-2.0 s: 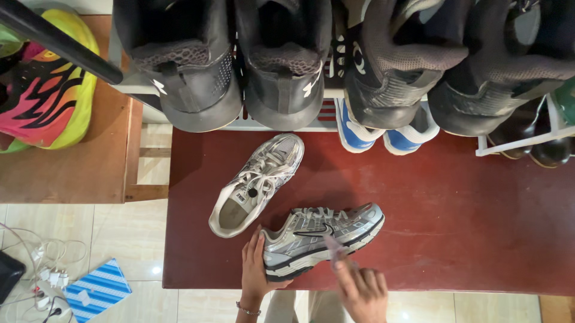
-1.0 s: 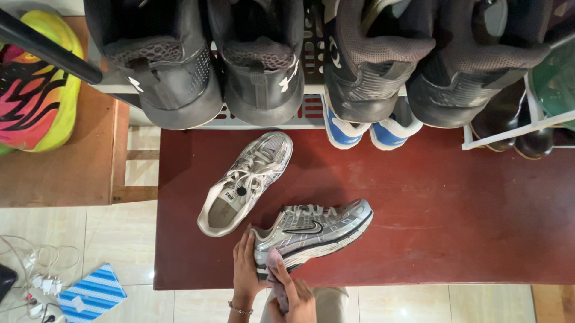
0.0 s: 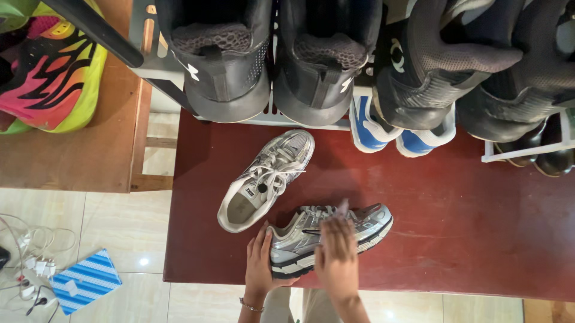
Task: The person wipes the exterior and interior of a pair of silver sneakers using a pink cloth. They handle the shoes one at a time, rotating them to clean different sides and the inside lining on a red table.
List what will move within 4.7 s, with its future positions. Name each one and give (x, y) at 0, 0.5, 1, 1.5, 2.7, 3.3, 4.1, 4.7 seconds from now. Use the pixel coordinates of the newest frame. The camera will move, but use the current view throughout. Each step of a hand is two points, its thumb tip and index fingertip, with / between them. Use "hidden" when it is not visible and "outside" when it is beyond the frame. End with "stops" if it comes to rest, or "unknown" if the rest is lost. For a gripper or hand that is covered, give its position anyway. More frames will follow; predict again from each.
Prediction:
pink cloth: (341, 214) (299, 257) (356, 218) (286, 250) (301, 247) (368, 235) (296, 251) (337, 242)
left hand: (301, 275)/(268, 229) (300, 276)/(268, 229) (300, 274)/(267, 230) (282, 255)/(268, 230) (295, 263)/(271, 229) (301, 273)/(269, 229) (297, 269)/(268, 229) (300, 274)/(267, 230)
right hand: (323, 240)/(323, 220) (301, 296)/(295, 278) (344, 229)/(354, 214) (278, 274)/(281, 262) (290, 269)/(289, 255) (367, 255)/(369, 234) (295, 278)/(292, 268) (334, 254)/(336, 236)

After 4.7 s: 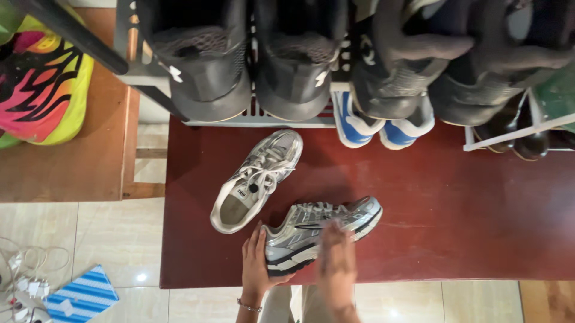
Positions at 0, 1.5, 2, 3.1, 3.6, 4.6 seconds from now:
silver sneaker: (320, 234) (345, 224) (336, 212) (330, 216) (331, 214) (335, 212)
pink cloth: (329, 235) (311, 227) (355, 221) (376, 236) (378, 221) (380, 216)
left hand: (296, 271)/(262, 229) (301, 240)/(298, 222) (368, 251)/(373, 229) (381, 265)/(391, 245) (380, 251)/(394, 227) (375, 235)/(383, 217)
right hand: (327, 247)/(328, 229) (355, 249)/(396, 221) (363, 249)/(402, 226) (370, 241)/(384, 220) (365, 243)/(389, 220) (365, 245)/(397, 218)

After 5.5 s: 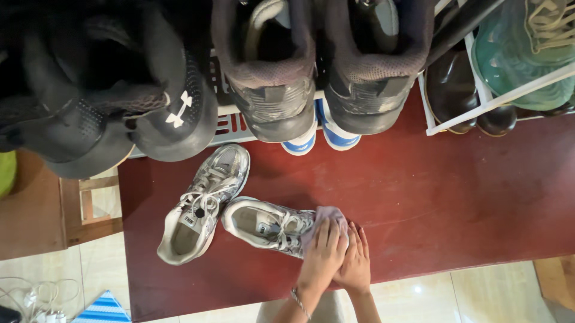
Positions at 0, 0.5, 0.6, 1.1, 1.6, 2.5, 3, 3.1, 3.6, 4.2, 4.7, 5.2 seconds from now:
silver sneaker: (284, 230) (283, 229) (284, 230) (284, 231) (285, 231) (280, 234) (276, 231) (271, 229) (274, 229) (273, 232) (268, 232) (268, 232)
pink cloth: (327, 222) (327, 214) (330, 218) (312, 252) (222, 250) (280, 246) (313, 236) (314, 233) (296, 227) (295, 253) stops
left hand: (338, 243)/(339, 221) (324, 233)/(326, 212) (336, 238)/(333, 216) (313, 278)/(315, 262) (224, 257)/(220, 244) (279, 268)/(276, 250) (305, 258)/(296, 249) (305, 255)/(296, 244) (302, 253)/(296, 238) (262, 248)/(251, 228) (257, 250)/(250, 226) (258, 250)/(252, 227)
right hand: (322, 255)/(346, 226) (318, 260)/(351, 226) (321, 258)/(347, 227) (317, 260)/(350, 226) (318, 260)/(351, 227) (313, 263)/(344, 232) (317, 265)/(346, 230) (315, 265)/(340, 229) (294, 274)/(301, 233) (298, 255)/(300, 244) (295, 249)/(299, 235) (294, 248)/(298, 236)

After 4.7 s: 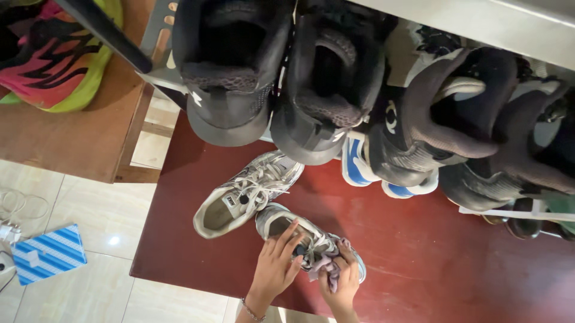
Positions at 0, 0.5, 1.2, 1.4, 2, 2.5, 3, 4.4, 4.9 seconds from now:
pink cloth: (326, 268) (324, 268) (323, 270) (325, 268) (341, 243) (342, 242) (333, 253) (341, 242) (342, 241)
left hand: (301, 257)/(301, 234) (302, 258)/(301, 235) (289, 267)/(285, 247) (275, 261)/(278, 250) (275, 257)/(276, 248) stops
right hand: (323, 266)/(336, 256) (324, 265)/(335, 257) (323, 266)/(332, 256) (327, 264)/(339, 251) (342, 240)/(346, 234) (343, 240)/(348, 234) (332, 250)/(344, 236) (343, 243)/(351, 234) (342, 242)/(351, 233)

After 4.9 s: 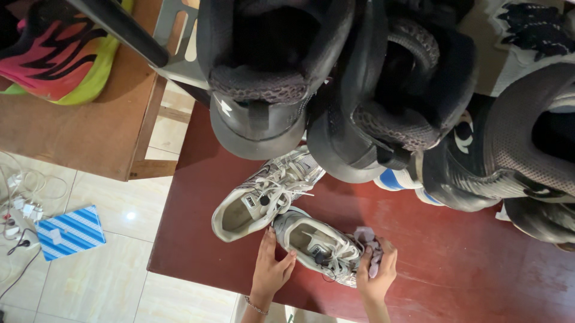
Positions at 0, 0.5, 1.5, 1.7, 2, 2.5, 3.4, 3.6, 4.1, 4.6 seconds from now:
pink cloth: (369, 247) (370, 248) (369, 247) (370, 248) (365, 258) stops
right hand: (370, 248)/(380, 239) (370, 248)/(380, 239) (370, 247)/(380, 238) (371, 248)/(380, 239) (362, 262)/(380, 255) (364, 269)/(366, 253) (360, 256)/(370, 246) stops

